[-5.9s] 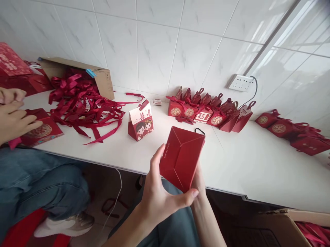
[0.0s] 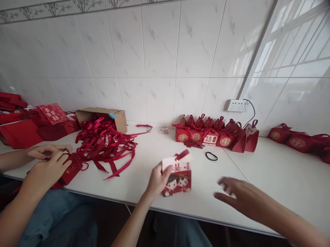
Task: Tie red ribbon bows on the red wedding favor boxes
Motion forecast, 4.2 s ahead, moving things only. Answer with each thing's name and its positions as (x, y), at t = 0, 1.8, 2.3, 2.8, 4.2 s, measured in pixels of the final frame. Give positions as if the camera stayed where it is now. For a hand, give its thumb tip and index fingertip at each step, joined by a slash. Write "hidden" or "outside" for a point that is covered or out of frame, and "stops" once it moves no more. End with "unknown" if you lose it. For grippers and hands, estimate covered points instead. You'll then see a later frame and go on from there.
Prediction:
favor box with cartoon couple: (177, 176) (213, 174) (213, 174) (214, 180) (195, 191)
small white printed card: (164, 130) (159, 127) (105, 123) (104, 138) (104, 138)
left hand: (171, 165)/(173, 164) (163, 130)/(161, 127) (129, 134)/(126, 129) (168, 174)/(171, 170) (196, 172)/(203, 167)

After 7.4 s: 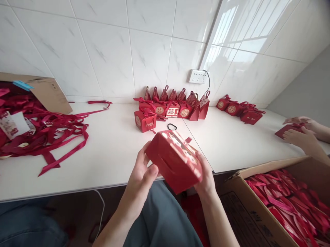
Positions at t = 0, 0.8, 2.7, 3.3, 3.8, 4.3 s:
favor box with cartoon couple: (174, 161) (209, 169) hidden hidden hidden hidden
red hexagonal box with bow and cord loop: (145, 121) (145, 121) (145, 121) (144, 121) (154, 156) (158, 157)
left hand: (161, 161)/(156, 142) (185, 152)/(189, 154) (204, 175)/(201, 156) (146, 126)/(131, 113) (144, 167)/(153, 137) (139, 139)/(142, 140)
right hand: (196, 152)/(188, 152) (231, 173)/(224, 175) unknown

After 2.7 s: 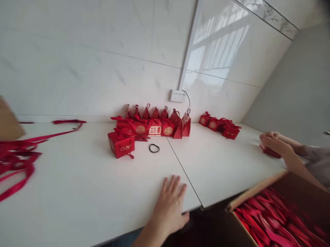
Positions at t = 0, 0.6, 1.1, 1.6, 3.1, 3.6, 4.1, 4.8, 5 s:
red hexagonal box with bow and cord loop: (121, 144) (121, 145) (125, 197) (132, 197) stops
red hexagonal box with bow: (125, 128) (125, 128) (125, 128) (125, 128) hidden (145, 157) (138, 144) (164, 151) (178, 151)
left hand: (192, 215)/(187, 185) (122, 151)/(104, 137) (105, 220)/(126, 167) (110, 171)/(115, 171) (108, 164)/(114, 167) stops

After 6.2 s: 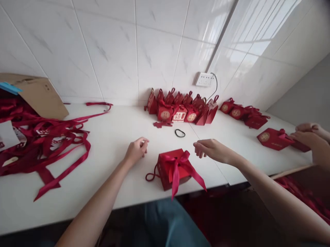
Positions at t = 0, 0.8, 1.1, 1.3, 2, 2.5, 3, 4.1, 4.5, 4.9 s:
red hexagonal box with bow and cord loop: (174, 169) (176, 169) (177, 173) (177, 174) stops
left hand: (147, 143)/(149, 145) (169, 180)/(162, 197) (160, 175)/(152, 190) (168, 186)/(160, 200) (172, 157)/(161, 169) (167, 166)/(158, 183) (164, 167)/(158, 183) (171, 164)/(179, 168) (182, 171)/(183, 174) (176, 170)/(174, 160)
right hand: (192, 144)/(196, 156) (200, 170)/(199, 185) (202, 173)/(202, 186) (203, 184)/(201, 201) (188, 156)/(191, 168) (193, 159)/(197, 173) (192, 161)/(194, 173) (186, 196)/(178, 198) (184, 212)/(179, 215) (228, 213)/(217, 206)

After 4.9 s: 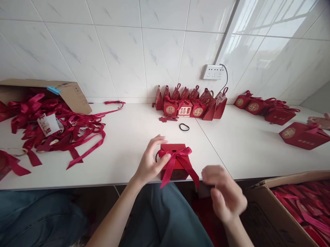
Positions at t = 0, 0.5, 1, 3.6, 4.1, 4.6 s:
red hexagonal box with bow and cord loop: (174, 161) (174, 161) (171, 168) (176, 158) (172, 159) (163, 162)
left hand: (168, 153)/(168, 145) (164, 155)/(162, 160) (177, 186)/(180, 189) (162, 176)/(161, 175) (142, 169)/(146, 170) (153, 149)/(145, 161)
right hand: (209, 189)/(200, 182) (179, 175)/(186, 142) (173, 189)/(192, 150) unknown

